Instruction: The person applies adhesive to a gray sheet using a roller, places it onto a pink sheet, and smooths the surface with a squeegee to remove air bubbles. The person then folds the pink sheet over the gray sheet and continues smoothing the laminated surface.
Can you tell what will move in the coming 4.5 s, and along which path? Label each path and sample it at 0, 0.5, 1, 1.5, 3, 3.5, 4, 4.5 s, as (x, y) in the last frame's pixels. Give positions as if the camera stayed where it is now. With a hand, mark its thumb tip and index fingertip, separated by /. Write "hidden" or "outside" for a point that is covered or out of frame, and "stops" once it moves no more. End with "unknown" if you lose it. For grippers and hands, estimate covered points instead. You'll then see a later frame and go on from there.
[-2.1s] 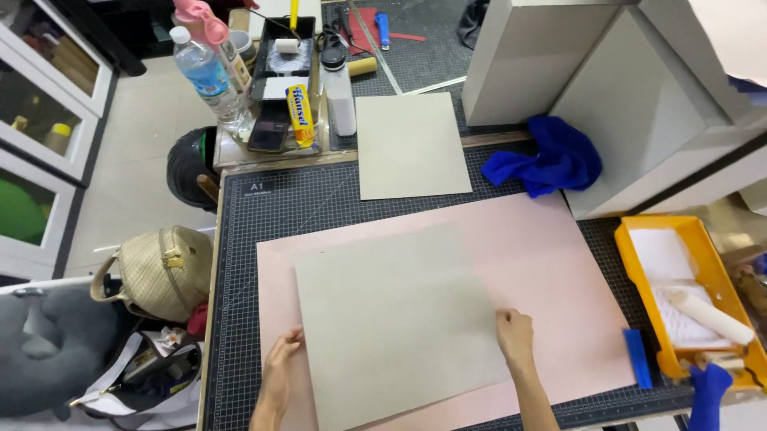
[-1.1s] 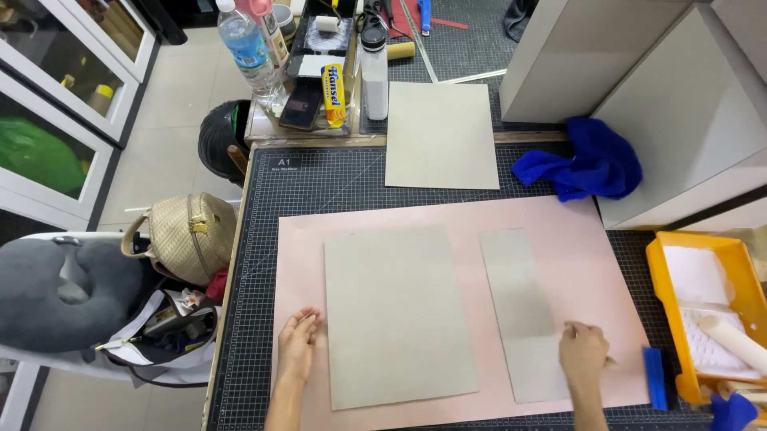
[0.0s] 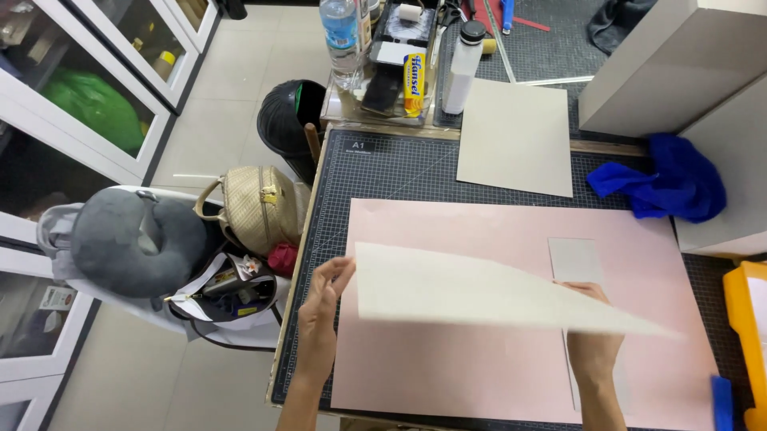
large gray cardboard sheet: (479, 291) (419, 292) stops
left hand: (331, 286)/(356, 264) (333, 274)/(349, 268) (341, 272)/(354, 273) (344, 272)/(353, 273) (351, 282)/(355, 276) (358, 286)/(360, 277) stops
right hand: (559, 297)/(554, 287) (491, 274)/(495, 292) (483, 272)/(490, 289) (482, 275)/(489, 291) (482, 275)/(490, 289) stops

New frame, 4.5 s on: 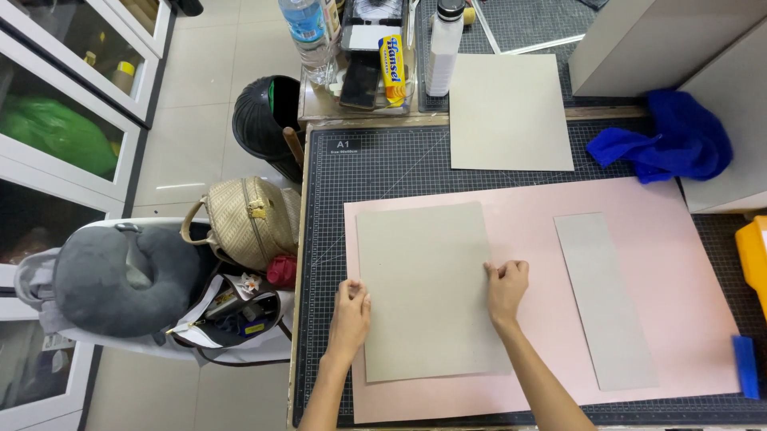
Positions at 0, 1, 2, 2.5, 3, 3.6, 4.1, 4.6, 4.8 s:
narrow gray cardboard strip: (604, 298) (604, 298) (604, 298) (613, 309) (596, 306) (533, 283) (520, 280) stops
left hand: (368, 297)/(364, 286) (424, 233)/(414, 205) (505, 322)/(501, 287) (586, 316)/(575, 316) (483, 234)/(479, 209) (486, 232)/(485, 207) (477, 238)/(489, 216) stops
right hand: (489, 263)/(496, 274) (426, 221)/(448, 200) (546, 316)/(555, 300) (660, 316)/(622, 319) (643, 330)/(580, 301) (514, 307)/(546, 284) (500, 305)/(527, 283) stops

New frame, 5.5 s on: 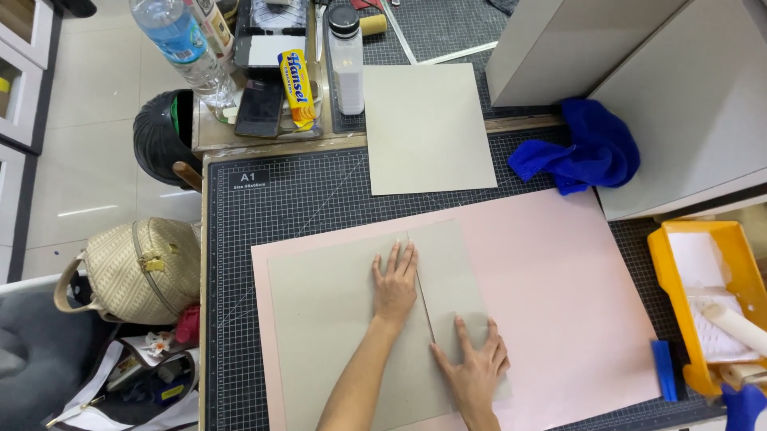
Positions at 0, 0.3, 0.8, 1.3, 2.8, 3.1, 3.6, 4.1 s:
left hand: (405, 272)/(416, 250) (416, 269)/(417, 250) (421, 269)/(417, 251) (422, 270)/(417, 251) (422, 271)/(419, 253) (422, 271)/(418, 252) (427, 273)/(415, 248) (431, 274)/(416, 246)
right hand: (434, 346)/(457, 319) (433, 348)/(456, 319) (436, 353)/(456, 323) (455, 403)/(480, 365) (458, 403)/(478, 368) (455, 403)/(477, 366) (446, 401)/(476, 363) (448, 401)/(478, 361)

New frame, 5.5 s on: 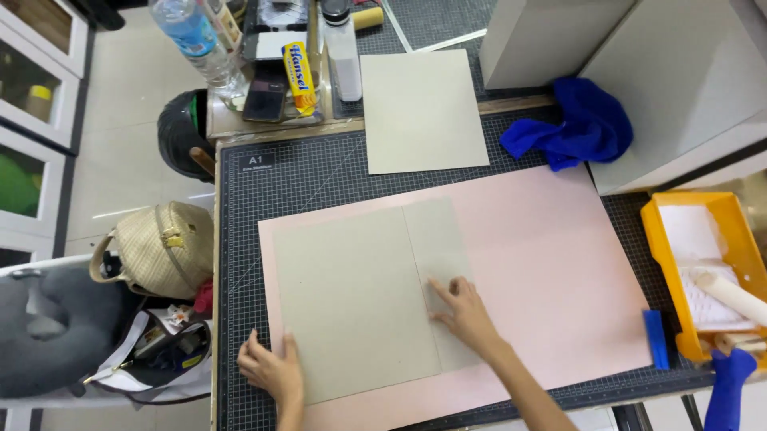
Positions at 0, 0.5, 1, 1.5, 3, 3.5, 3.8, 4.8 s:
large gray cardboard sheet: (354, 299) (369, 309) (445, 270) (445, 251) (464, 251) (461, 253) (461, 254) (439, 250)
large pink paper sheet: (487, 278) (498, 289) (533, 295) (540, 267) (536, 272) (537, 273) (540, 275) (527, 259)
left hand: (292, 331)/(257, 330) (341, 359)/(323, 294) (453, 333)/(427, 260) (454, 334)/(424, 260) (467, 325)/(443, 250) (463, 330)/(440, 258) (464, 332)/(440, 258) (454, 343)/(425, 266)
right hand: (432, 316)/(428, 282) (427, 316)/(417, 272) (437, 310)/(419, 265) (412, 208)/(432, 179) (446, 363)/(487, 308) (448, 364)/(492, 309) (448, 368)/(492, 309) (408, 206)/(446, 178)

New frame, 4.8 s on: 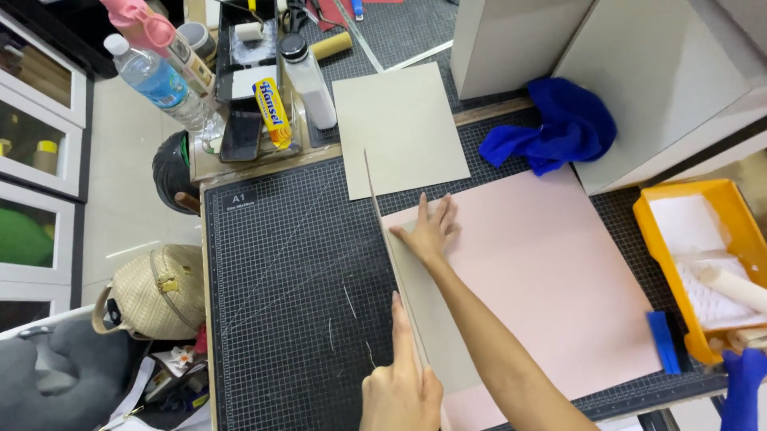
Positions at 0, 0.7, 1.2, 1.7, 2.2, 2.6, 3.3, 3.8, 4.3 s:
large gray cardboard sheet: (398, 287) (395, 285) (401, 294) (416, 316) (415, 303) (402, 301) (402, 298) stops
large pink paper sheet: (489, 287) (479, 288) (484, 298) (502, 312) (510, 315) (493, 300) (494, 293) (496, 289) (498, 288)
right hand: (387, 230)/(425, 196) (388, 230)/(394, 240) (411, 297)/(420, 308) (441, 391)/(458, 412) (436, 302)/(436, 291) (388, 241)/(386, 238) (408, 213)/(419, 208) (406, 215)/(438, 210) (406, 214)/(431, 212)

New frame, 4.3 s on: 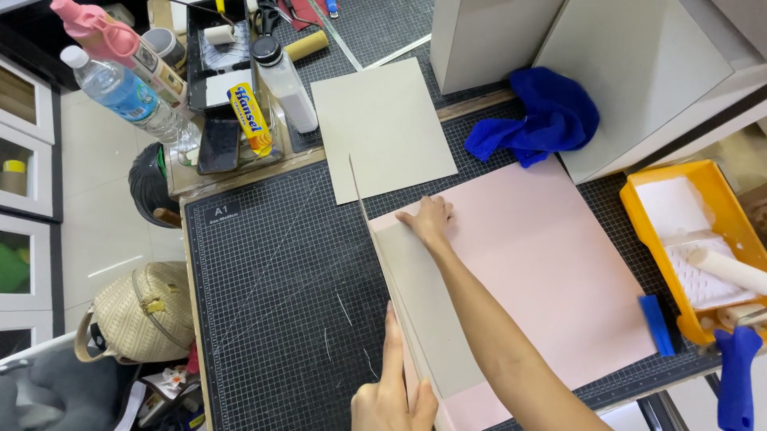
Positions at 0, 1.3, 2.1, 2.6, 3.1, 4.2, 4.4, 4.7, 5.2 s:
large gray cardboard sheet: (397, 299) (400, 315) (401, 316) (391, 294) (335, 335) (344, 338) stops
large pink paper sheet: (494, 286) (487, 316) (491, 316) (491, 302) (478, 283) (483, 289) stops
blue squeegee: (656, 324) (656, 324) (656, 324) (656, 324) (656, 324) (460, 408) (444, 413) (442, 414) (439, 419)
left hand: (421, 377)/(386, 311) (420, 390)/(386, 307) (415, 391)/(383, 308) (410, 383)/(376, 308) (273, 412)/(247, 384) (401, 265)/(393, 237) (402, 267)/(391, 238) (399, 265)/(388, 237) (390, 255)/(370, 233)
right hand: (395, 213)/(421, 208) (460, 391)/(491, 350) (459, 383)/(485, 345) (395, 266)/(385, 245) (494, 336)/(484, 313) (457, 383)/(453, 350) (431, 388)/(442, 346) (434, 388)/(440, 350) (434, 390)/(435, 358)

